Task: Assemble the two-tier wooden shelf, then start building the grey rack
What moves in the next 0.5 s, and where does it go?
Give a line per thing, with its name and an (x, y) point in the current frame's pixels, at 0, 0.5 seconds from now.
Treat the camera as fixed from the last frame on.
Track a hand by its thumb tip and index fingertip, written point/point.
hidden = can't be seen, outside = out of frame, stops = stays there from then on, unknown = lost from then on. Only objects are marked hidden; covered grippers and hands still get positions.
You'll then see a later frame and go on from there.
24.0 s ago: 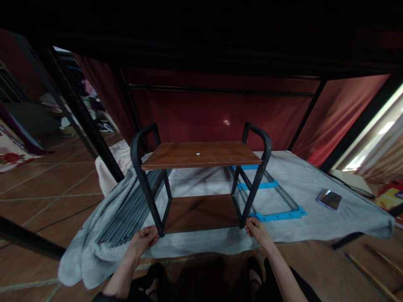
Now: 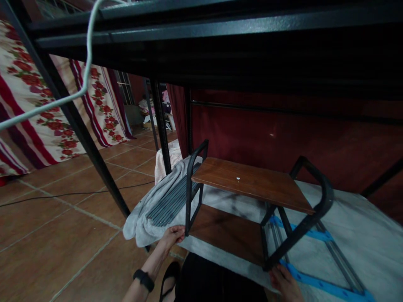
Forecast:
left hand: (188, 231)/(186, 232) (183, 182)/(181, 182)
right hand: (272, 267)/(271, 270) (316, 230)/(310, 229)

